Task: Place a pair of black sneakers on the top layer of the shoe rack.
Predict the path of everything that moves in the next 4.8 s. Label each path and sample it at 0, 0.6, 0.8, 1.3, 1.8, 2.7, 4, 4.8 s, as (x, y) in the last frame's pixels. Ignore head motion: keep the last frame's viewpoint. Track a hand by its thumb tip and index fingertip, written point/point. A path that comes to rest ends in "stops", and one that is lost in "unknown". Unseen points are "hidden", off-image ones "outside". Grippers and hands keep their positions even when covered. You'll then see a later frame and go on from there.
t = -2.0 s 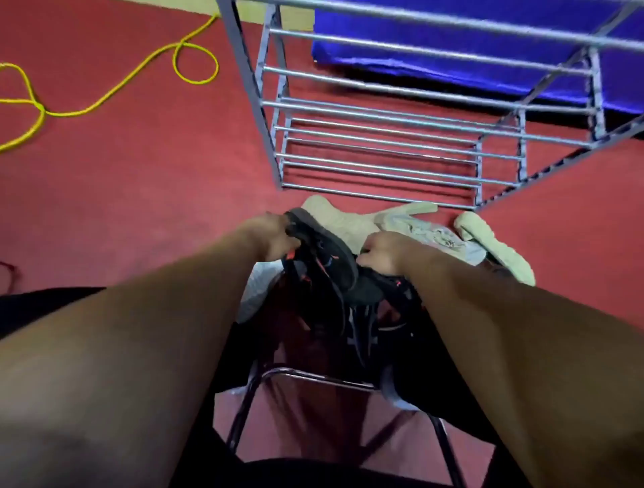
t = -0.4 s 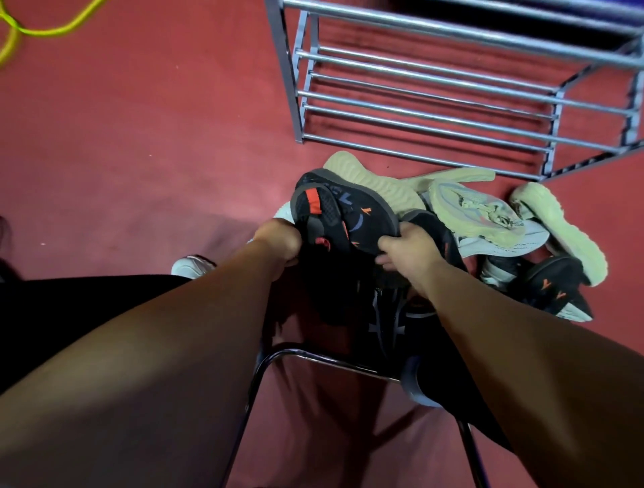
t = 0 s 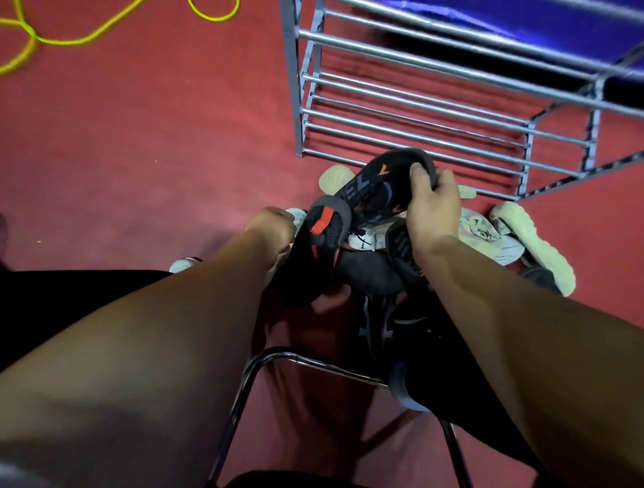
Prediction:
black sneaker with gray lettering and orange ticks: (375, 206) (423, 175) (399, 186) (361, 223) (355, 239) (352, 239) (362, 271) (366, 330)
black sneaker with orange heel tab: (404, 254) (404, 254) (404, 254) (404, 254) (404, 254) (408, 265) (531, 308) (521, 268)

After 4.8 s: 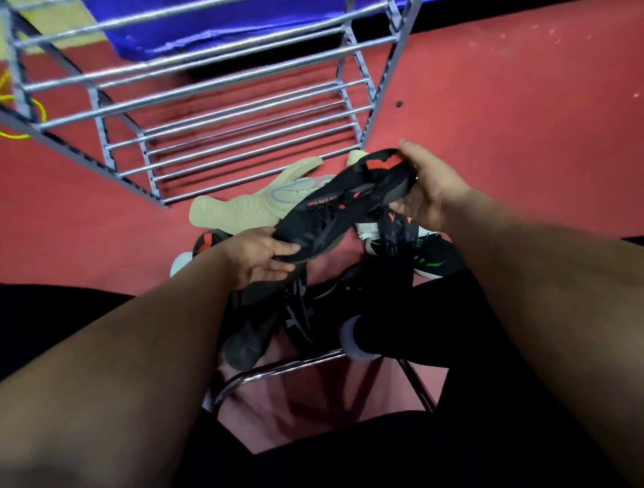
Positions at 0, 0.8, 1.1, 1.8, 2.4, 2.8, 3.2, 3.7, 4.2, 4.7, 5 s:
black sneaker with gray lettering and orange ticks: (252, 322) (253, 315) (267, 311) (270, 314) (146, 186) (48, 282) (31, 200) outside outside outside outside
black sneaker with gray lettering and orange ticks: (397, 236) (397, 236) (398, 230) (390, 226) (421, 160) (345, 144) (322, 142) (318, 28) outside outside outside
black sneaker with orange heel tab: (344, 204) (287, 228) stops
left hand: (301, 250)/(300, 240) (261, 295)/(257, 296) (277, 293)/(256, 284) (278, 303)/(275, 294) (135, 222)/(161, 194) (59, 270)/(74, 247) (1, 251)/outside outside outside outside outside
right hand: (396, 147)/(386, 168) (385, 215)/(387, 221) (412, 249)/(404, 246) (379, 259)/(380, 259) (439, 149)/(431, 160) (370, 160)/(354, 160) (356, 146)/(335, 145) (391, 40)/(341, 38) outside outside outside

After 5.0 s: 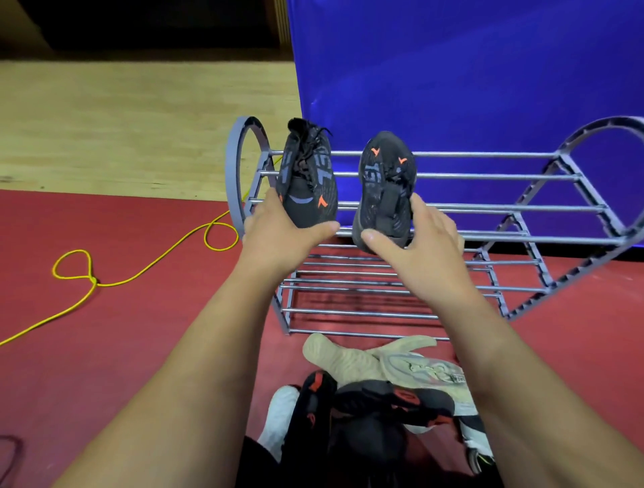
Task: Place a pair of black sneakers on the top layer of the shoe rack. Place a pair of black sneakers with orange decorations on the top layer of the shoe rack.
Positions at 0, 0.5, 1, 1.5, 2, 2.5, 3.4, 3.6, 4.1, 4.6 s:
black sneaker with orange heel tab: (394, 401) (394, 401) (394, 401) (394, 401) (394, 401) (394, 401) (394, 401) (394, 400) (392, 404) (413, 406)
left hand: (342, 219)/(296, 195) (329, 230)/(290, 196) (327, 234)/(296, 201) (327, 245)/(299, 205) (322, 348)/(299, 316) (299, 441)/(288, 436) (307, 463)/(300, 469) (311, 472)/(306, 480) (313, 458)/(303, 466) (314, 438)/(309, 443)

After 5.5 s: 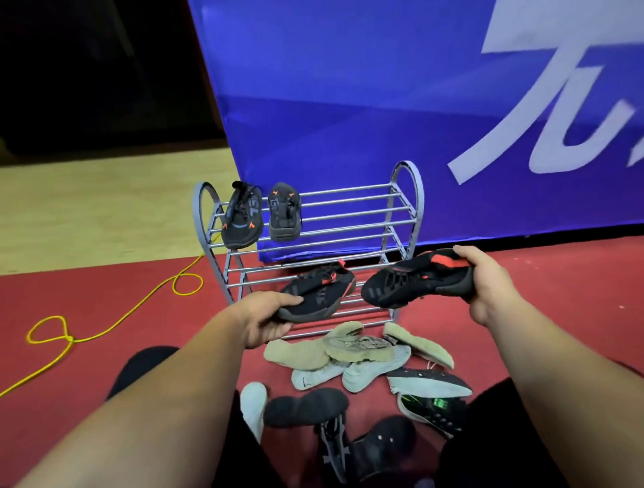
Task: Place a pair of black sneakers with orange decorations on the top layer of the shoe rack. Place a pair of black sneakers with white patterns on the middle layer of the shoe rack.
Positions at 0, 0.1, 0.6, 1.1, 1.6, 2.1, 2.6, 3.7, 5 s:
black sneaker with orange heel tab: (316, 293) (322, 281) (328, 222) (331, 192) (339, 203) (341, 195) (342, 195) (337, 202) hidden
black sneaker with orange heel tab: (420, 279) (425, 264) (424, 202) (397, 193) (379, 183) (374, 196) (372, 197) (371, 202) hidden
left hand: (304, 302)/(300, 306) (308, 291)/(305, 296) (325, 242)/(325, 247) (332, 209)/(330, 209) (354, 230)/(337, 218) (356, 224)/(332, 210) (358, 222)/(330, 211) (318, 236)/(316, 238) (288, 391)/(285, 393)
right hand: (449, 250)/(444, 253) (463, 240)/(455, 241) (472, 201)/(460, 201) (405, 201)/(401, 202) (391, 200)/(389, 201) (386, 206)/(394, 218) (379, 213)/(389, 215) (380, 232)/(385, 236) (351, 376)/(357, 381)

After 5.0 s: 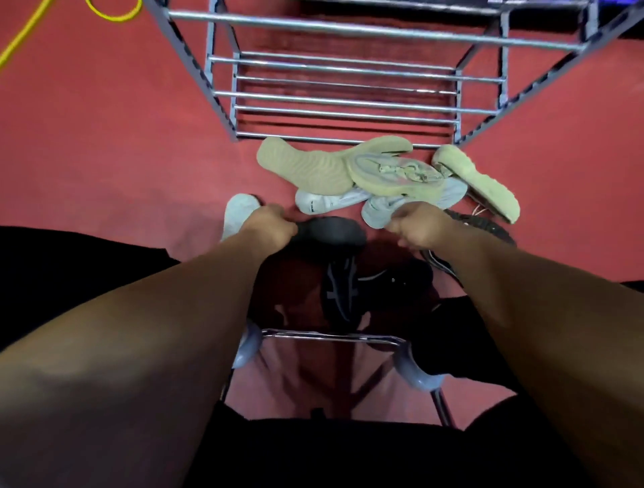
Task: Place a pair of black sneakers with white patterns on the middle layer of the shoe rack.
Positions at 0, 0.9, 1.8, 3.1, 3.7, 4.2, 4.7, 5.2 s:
black sneaker with white patterns: (320, 235) (317, 226) (320, 231) (324, 245) (311, 255) (303, 242) (253, 233) (181, 7)
black sneaker with white patterns: (342, 290) (342, 290) (342, 290) (341, 286) (365, 248) (367, 231) (382, 202) outside
left hand: (295, 233)/(290, 231) (287, 234)/(267, 219) (305, 249)/(270, 233) (317, 268)/(320, 284) (303, 275)/(304, 293) (300, 241)/(302, 261) (239, 200)/(226, 239) (185, 43)/(205, 109)
right hand: (391, 230)/(396, 235) (360, 235)/(358, 221) (367, 271)/(371, 284) (355, 272)/(357, 277) (356, 269)/(365, 264) (340, 257)/(346, 251) (407, 191)/(404, 192) (465, 7)/outside

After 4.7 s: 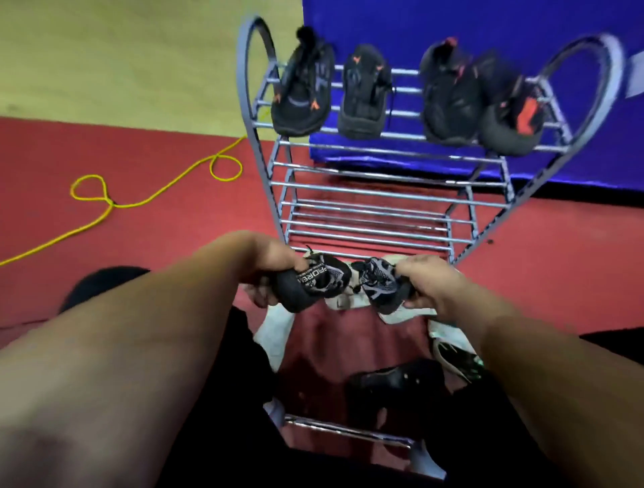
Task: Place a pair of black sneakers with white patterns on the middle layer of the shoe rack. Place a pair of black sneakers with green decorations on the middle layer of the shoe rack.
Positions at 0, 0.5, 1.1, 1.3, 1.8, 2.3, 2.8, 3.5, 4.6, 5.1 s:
black sneaker with white patterns: (312, 281) (303, 196) (303, 173) (305, 172) (302, 170) (298, 172) (305, 167) (305, 167) (305, 167) hidden
black sneaker with white patterns: (382, 284) (390, 186) (357, 184) (348, 178) (344, 177) (339, 168) (350, 169) (350, 169) (350, 169) hidden
left hand: (300, 273)/(291, 292) (292, 203)/(295, 228) (303, 170)/(305, 186) (305, 156)/(303, 183) (299, 185)/(303, 201) (290, 192)/(297, 194) (292, 186)/(299, 194) (331, 230)/(326, 231) (419, 292)/(418, 297) (370, 357)/(369, 361)
right hand: (397, 277)/(395, 277) (408, 196)/(409, 187) (365, 187)/(365, 176) (356, 180)/(356, 169) (342, 202)/(338, 209) (339, 186)/(343, 187) (340, 193)/(339, 199) (435, 264)/(437, 267) (552, 356)/(549, 362) (453, 371)/(452, 380)

